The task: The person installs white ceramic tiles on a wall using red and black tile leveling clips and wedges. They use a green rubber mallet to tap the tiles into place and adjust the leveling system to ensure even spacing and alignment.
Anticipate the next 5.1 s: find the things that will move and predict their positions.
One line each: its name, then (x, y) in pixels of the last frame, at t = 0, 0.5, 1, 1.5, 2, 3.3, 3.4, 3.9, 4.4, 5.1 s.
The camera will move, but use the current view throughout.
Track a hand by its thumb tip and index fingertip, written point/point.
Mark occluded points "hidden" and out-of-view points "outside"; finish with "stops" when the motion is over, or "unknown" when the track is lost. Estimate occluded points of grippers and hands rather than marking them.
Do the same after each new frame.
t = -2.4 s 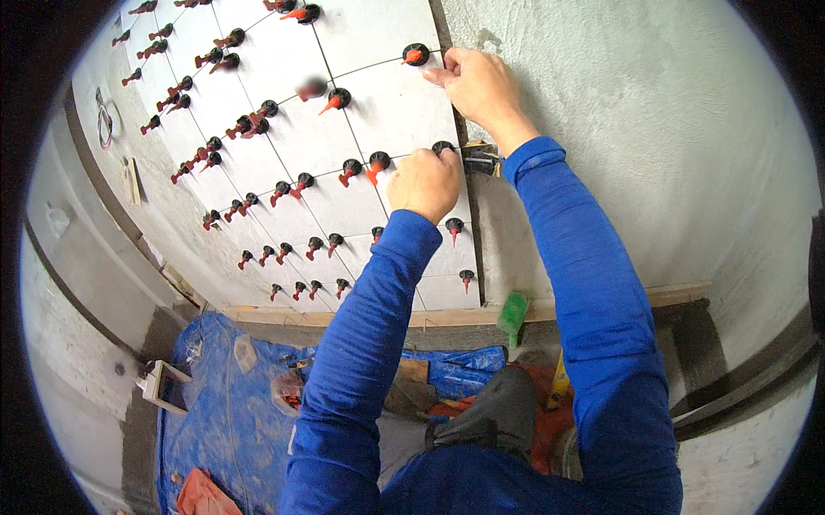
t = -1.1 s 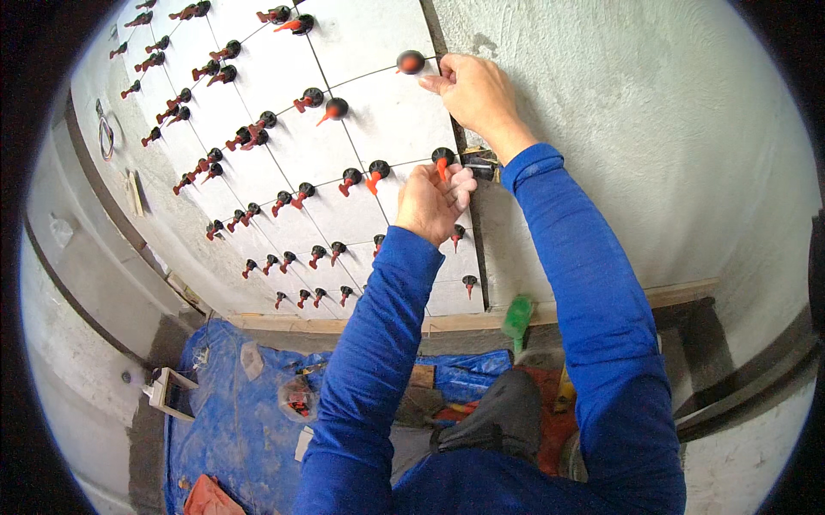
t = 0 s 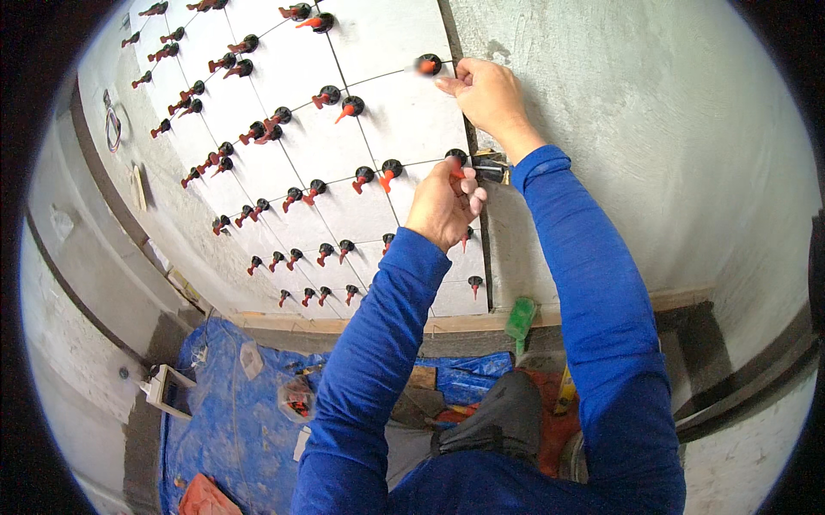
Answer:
black and orange tile leveling clip: (456, 162) (457, 161) (482, 184) (384, 258) (363, 283) (336, 233) (338, 216) (347, 141) (348, 140) (352, 138)
left hand: (447, 160)/(468, 172) (457, 158)/(458, 174) (481, 194)/(483, 226) (375, 261)/(380, 263) (348, 275)/(350, 288) (346, 230)/(343, 228) (350, 181)/(337, 186) (377, 130)/(341, 146) (380, 131)/(342, 149) (381, 136)/(346, 146)
right hand: (434, 81)/(461, 83) (436, 81)/(461, 84) (436, 80)/(462, 82) (444, 81)/(466, 84) (451, 81)/(474, 82) (455, 84)/(479, 86) (455, 84)/(479, 87) (455, 87)/(478, 90) (455, 87)/(476, 87) (458, 83)/(483, 87)

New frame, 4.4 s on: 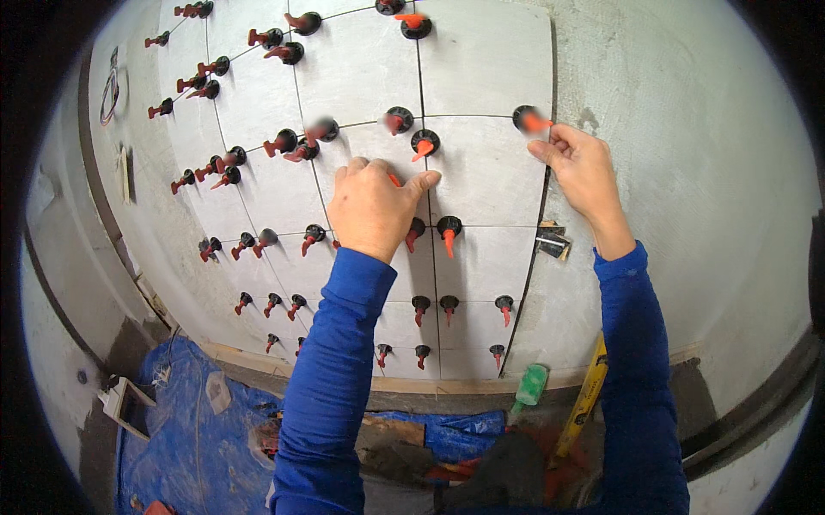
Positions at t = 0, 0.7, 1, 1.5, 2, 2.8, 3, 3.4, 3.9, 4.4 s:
black and orange tile leveling clip: (394, 179) (399, 178) (399, 177) (397, 177) (370, 197) (454, 269) (453, 257) (449, 251) (448, 245) (460, 264)
left hand: (437, 177)/(384, 188) (436, 184)/(389, 186) (437, 183)/(386, 188) (440, 184)/(384, 188) (408, 182)/(377, 202) (460, 247)/(438, 241) (461, 228)/(435, 227) (454, 223)/(438, 235) (451, 218)/(441, 244) (468, 239)/(437, 253)

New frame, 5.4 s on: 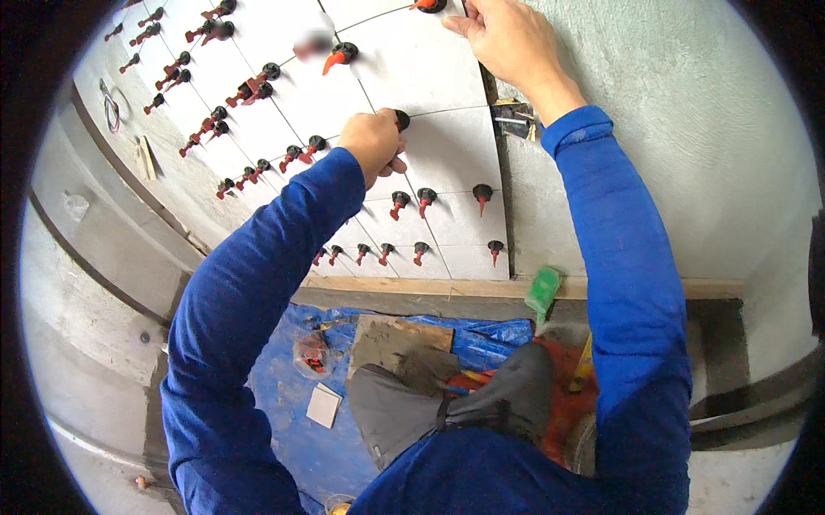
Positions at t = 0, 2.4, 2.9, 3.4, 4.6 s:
black and orange tile leveling clip: hidden (438, 363) (422, 377) hidden hidden
black and orange tile leveling clip: (398, 121) (435, 354) (417, 367) hidden hidden
left hand: (397, 128)/(401, 136) (457, 363)/(448, 360) (403, 348)/(422, 360) (340, 425)/(351, 427) (354, 109)/(323, 117)

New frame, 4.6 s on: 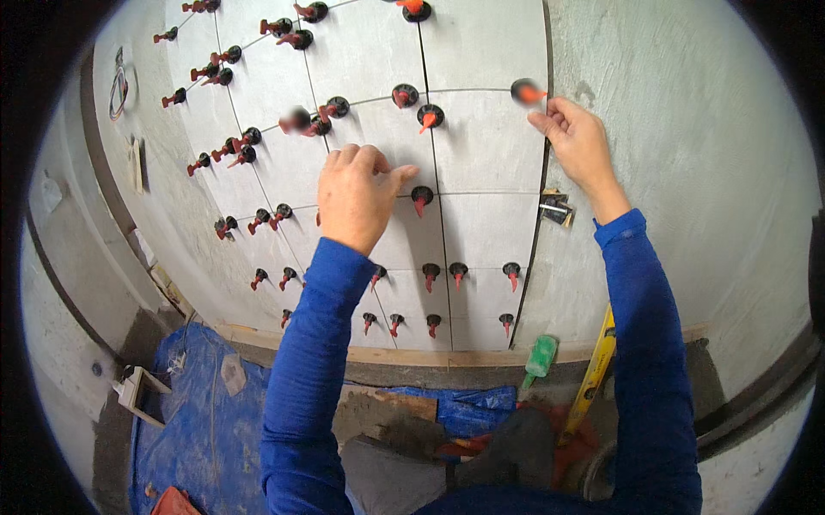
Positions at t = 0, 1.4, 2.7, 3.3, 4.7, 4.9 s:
black and orange tile leveling clip: (429, 117) (430, 118) (417, 163) hidden (407, 149) (406, 147)
left hand: (413, 173)/(377, 174) (436, 127)/(416, 115) (395, 147)/(389, 174) (438, 153)/(397, 151) (442, 160)/(400, 157) (442, 160)/(401, 156)

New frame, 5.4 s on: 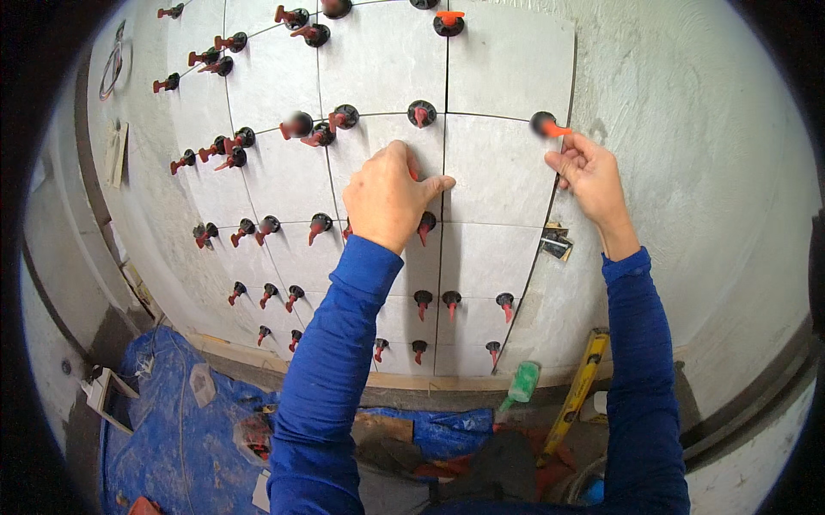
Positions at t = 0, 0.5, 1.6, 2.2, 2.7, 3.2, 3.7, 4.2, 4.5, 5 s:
black and orange tile leveling clip: (414, 169) (410, 172) (407, 173) (377, 441) (392, 459) (414, 474) (452, 423) (455, 377) (459, 357) (496, 206)
left hand: (446, 186)/(404, 179) (444, 189)/(402, 178) (441, 191)/(398, 177) (366, 419)/(375, 430) (384, 443)/(393, 450) (409, 460)/(415, 456) (449, 429)/(443, 415) (451, 383)/(438, 353) (438, 364)/(427, 330) (424, 362)/(422, 343)
right hand: (544, 156)/(552, 157) (543, 155)/(550, 156) (539, 151)/(547, 152) (511, 388)/(521, 399) (580, 503)/(586, 504) (577, 489)/(584, 490) (610, 451)/(620, 440) (473, 388)/(473, 378) (477, 367)/(474, 361) (510, 232)/(510, 227)

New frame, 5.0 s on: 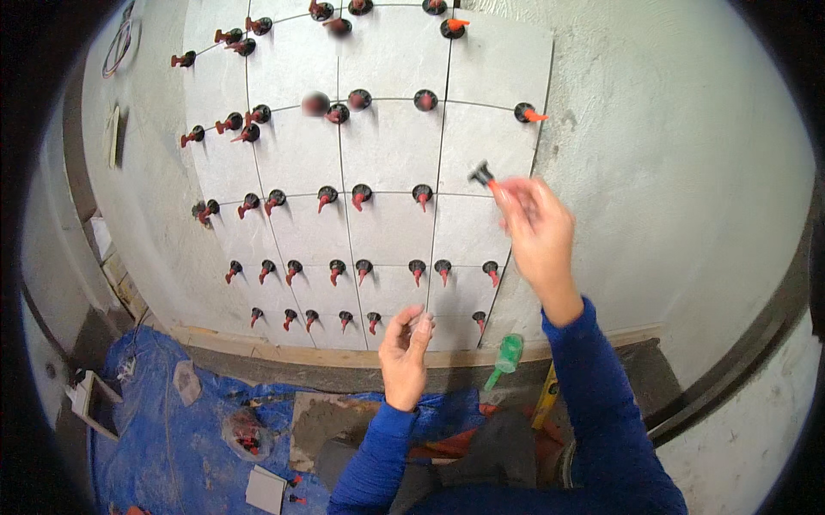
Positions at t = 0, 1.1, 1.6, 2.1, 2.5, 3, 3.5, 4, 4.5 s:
black and orange tile leveling clip: (486, 178) (449, 117) (445, 126) (442, 129) (446, 127) (450, 119) (450, 123) stops
left hand: (424, 322)/(419, 308) (392, 388)/(395, 389) (412, 186)/(409, 184) (435, 132)/(451, 135) (441, 130)/(456, 134) (447, 125)/(464, 124) (438, 134)/(463, 133) (442, 136)/(466, 125) (450, 117)/(463, 114)
right hand: (499, 199)/(498, 195) (454, 114)/(462, 115) (441, 139)/(457, 125) (451, 147)/(456, 130) (461, 144)/(464, 134) (464, 146)/(467, 129) (466, 134)/(469, 128) stops

